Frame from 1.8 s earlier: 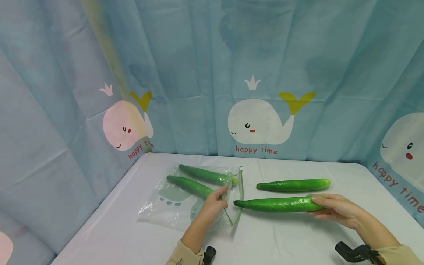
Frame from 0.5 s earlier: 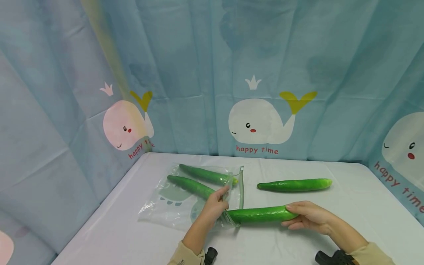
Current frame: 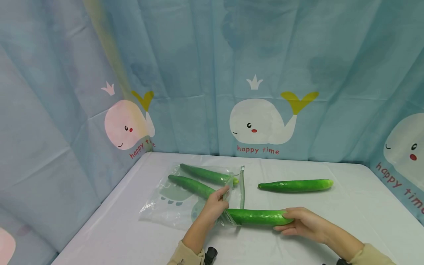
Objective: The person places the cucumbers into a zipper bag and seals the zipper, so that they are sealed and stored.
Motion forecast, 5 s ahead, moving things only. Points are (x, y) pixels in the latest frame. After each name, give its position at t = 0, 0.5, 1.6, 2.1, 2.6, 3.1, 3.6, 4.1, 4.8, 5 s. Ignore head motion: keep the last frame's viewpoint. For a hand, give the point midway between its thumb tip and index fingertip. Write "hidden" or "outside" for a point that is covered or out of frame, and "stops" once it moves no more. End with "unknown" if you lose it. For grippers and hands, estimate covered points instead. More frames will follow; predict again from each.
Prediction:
green cucumber: (252, 217) (244, 216) (234, 213) (227, 210) (220, 209) (213, 207) (205, 205) (197, 203) stops
right hand: (274, 217) (270, 219) (260, 221) (253, 219) (247, 215) (243, 213) (239, 213) (232, 214) (233, 210) (241, 205)

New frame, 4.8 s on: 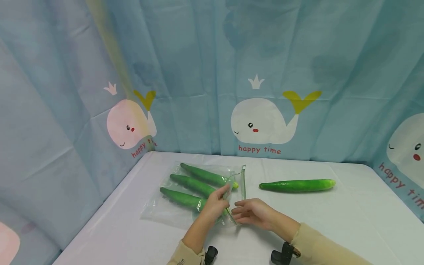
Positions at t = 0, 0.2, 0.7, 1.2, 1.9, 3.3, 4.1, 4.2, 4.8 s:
green cucumber: (297, 186) (297, 186) (297, 186) (297, 186) (296, 186) (292, 193) (272, 199) (269, 198) (254, 198)
right hand: (234, 209) (242, 205) (271, 192) (290, 182) (302, 185) (306, 198) (286, 204) (282, 204) (266, 205)

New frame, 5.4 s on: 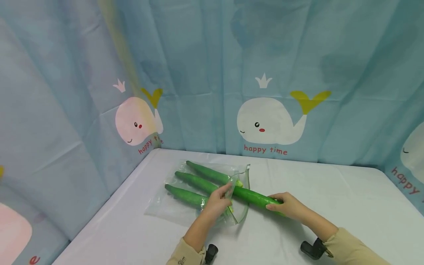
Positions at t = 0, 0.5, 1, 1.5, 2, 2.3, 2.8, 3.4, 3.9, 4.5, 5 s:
green cucumber: (252, 197) (251, 199) (248, 199) (243, 193) (239, 191) (234, 190) (229, 188) (222, 186) (214, 183) (210, 180) (207, 179)
right hand: (263, 204) (258, 203) (253, 202) (258, 198) (257, 200) (253, 200) (250, 201) (243, 196) (238, 194) (233, 191) (230, 190)

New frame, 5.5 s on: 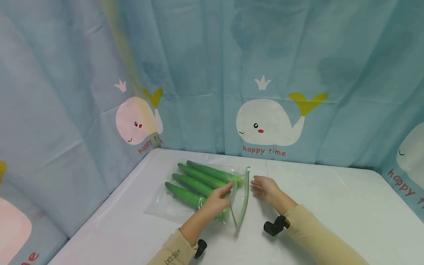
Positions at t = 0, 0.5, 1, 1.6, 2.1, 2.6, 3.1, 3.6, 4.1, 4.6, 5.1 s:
left hand: (228, 194) (228, 182) (236, 170) (238, 165) (237, 167) (236, 166) (236, 168) (232, 165) (232, 164) stops
right hand: (250, 181) (243, 174) (243, 174) (241, 171) (239, 170) (239, 176) (239, 174) (238, 178) (239, 185) (239, 190) (239, 189)

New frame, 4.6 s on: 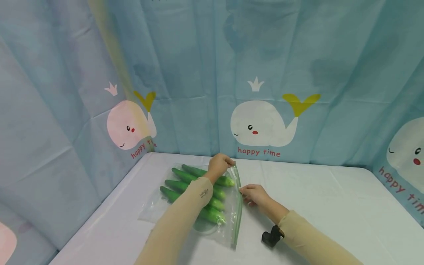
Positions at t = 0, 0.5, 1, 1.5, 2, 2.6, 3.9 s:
right hand: (235, 193) (236, 192) (236, 199) (237, 203) (236, 208) (236, 214) (235, 224)

